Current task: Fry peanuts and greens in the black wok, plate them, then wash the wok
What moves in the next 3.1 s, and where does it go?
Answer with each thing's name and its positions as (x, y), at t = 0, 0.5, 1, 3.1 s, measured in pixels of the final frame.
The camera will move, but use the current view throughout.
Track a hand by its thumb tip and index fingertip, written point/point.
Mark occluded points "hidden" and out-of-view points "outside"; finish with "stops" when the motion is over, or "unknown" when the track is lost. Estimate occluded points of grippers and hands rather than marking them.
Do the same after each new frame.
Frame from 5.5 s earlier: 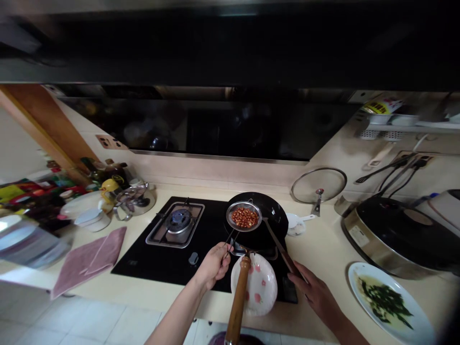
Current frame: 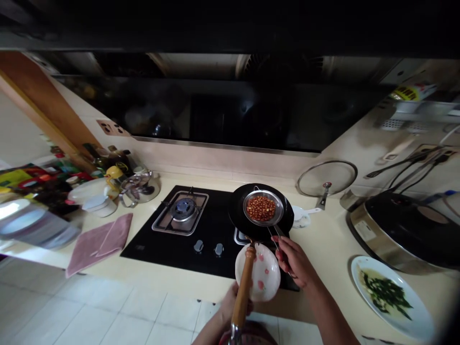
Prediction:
metal mesh strainer: (262, 208) (251, 202) (256, 198) (254, 190)
white plate with pink fruit pattern: hidden hidden (208, 273) (209, 284)
fried peanuts: (261, 208) (251, 203) (255, 198) (253, 190)
right hand: (275, 236)/(271, 237) (266, 231)/(263, 232) (267, 223)/(265, 225) (267, 221)/(264, 220)

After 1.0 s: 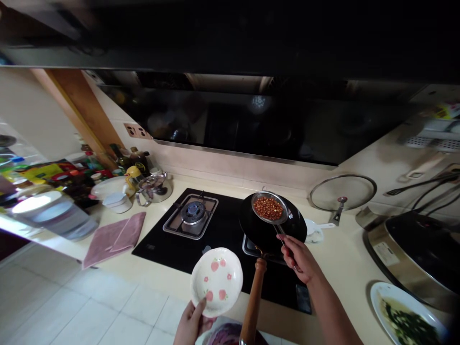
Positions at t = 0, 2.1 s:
white plate with pink fruit pattern: (216, 281) (217, 294)
left hand: (211, 294)/(209, 300) (206, 308)/(206, 316)

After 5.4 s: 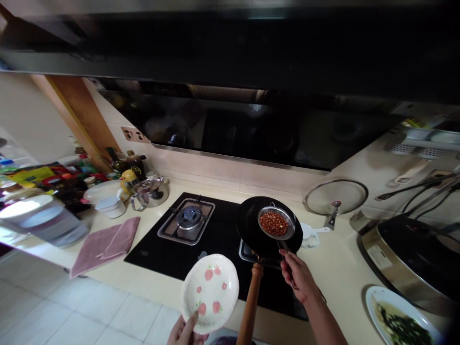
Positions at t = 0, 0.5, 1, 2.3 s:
metal mesh strainer: (276, 223) (281, 220) (282, 219) (270, 216)

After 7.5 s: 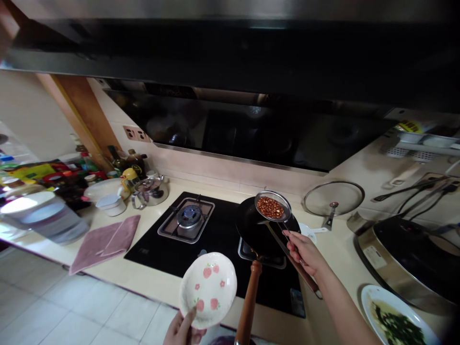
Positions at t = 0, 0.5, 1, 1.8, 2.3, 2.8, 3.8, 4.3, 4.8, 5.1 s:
metal mesh strainer: (272, 207) (273, 193) (276, 191) (271, 221) (270, 220) (279, 218) (287, 214) (277, 218) (276, 216) (275, 215)
white plate with pink fruit pattern: hidden hidden (202, 299) (205, 293) (228, 294) (239, 289) stops
metal spatula with wooden handle: (290, 253) (290, 253) (290, 253) (290, 253) (290, 253) (290, 253) (272, 254) (266, 255) stops
fried peanuts: (270, 208) (272, 194) (276, 191) (270, 221) (267, 220) (277, 218) (286, 213) (276, 218) (275, 216) (274, 215)
right hand: (286, 234)/(282, 234) (309, 225)/(302, 221) (316, 224)/(311, 219) (287, 248)/(286, 246) (287, 243)/(286, 244) (297, 245)/(293, 245) (309, 245)/(298, 242) (297, 248)/(290, 247) unknown

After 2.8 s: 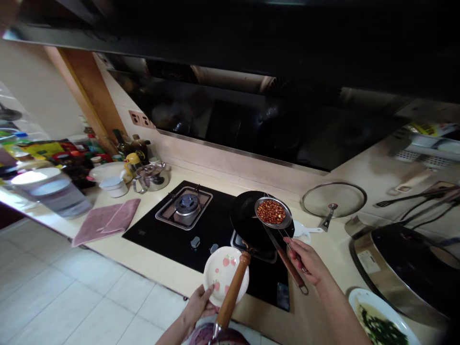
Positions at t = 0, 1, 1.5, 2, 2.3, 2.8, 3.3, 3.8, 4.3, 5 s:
metal mesh strainer: (272, 213) (281, 209) (271, 212) (270, 210) (269, 209) (267, 206) (266, 203) (265, 204) (271, 209) (273, 203)
metal spatula with wooden handle: (282, 254) (260, 246) (254, 247) (251, 246) (251, 247) (248, 245) (245, 245) (242, 244) (239, 241) (237, 243)
fried peanuts: (271, 212) (280, 208) (270, 212) (268, 210) (267, 209) (266, 206) (265, 203) (264, 204) (270, 209) (272, 203)
left hand: (219, 282)/(217, 289) (267, 253)/(256, 262) (256, 250)/(245, 261) (249, 253)/(242, 265) (250, 258)/(243, 269) (244, 255)/(247, 265) (243, 252)/(245, 264) (240, 249)/(241, 261) (229, 243)/(234, 258) (214, 283)/(209, 282)
right hand: (287, 240)/(284, 239) (299, 241)/(289, 238) (287, 243)/(281, 241) unknown

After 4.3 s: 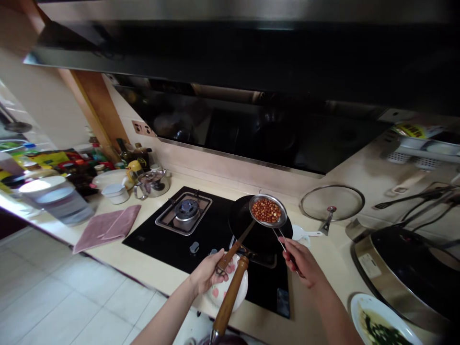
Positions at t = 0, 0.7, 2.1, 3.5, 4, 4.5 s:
metal mesh strainer: (267, 212) (270, 206) (250, 213) (285, 209) (358, 250) (392, 282)
white plate with pink fruit pattern: (226, 283) (222, 281) (241, 226) (262, 238) (323, 284) (313, 295)
fried peanuts: (266, 212) (268, 206) (248, 214) (262, 236) (323, 283) (313, 294)
left hand: (227, 247)/(231, 261) (212, 288)/(208, 288) (229, 230)/(227, 229) (249, 240)/(244, 240) (302, 286)/(299, 281) (299, 300)/(297, 298)
right hand: (282, 239)/(279, 238) (283, 242)/(279, 239) (268, 253)/(267, 240) (304, 261)/(301, 247) (378, 322)/(359, 300) outside

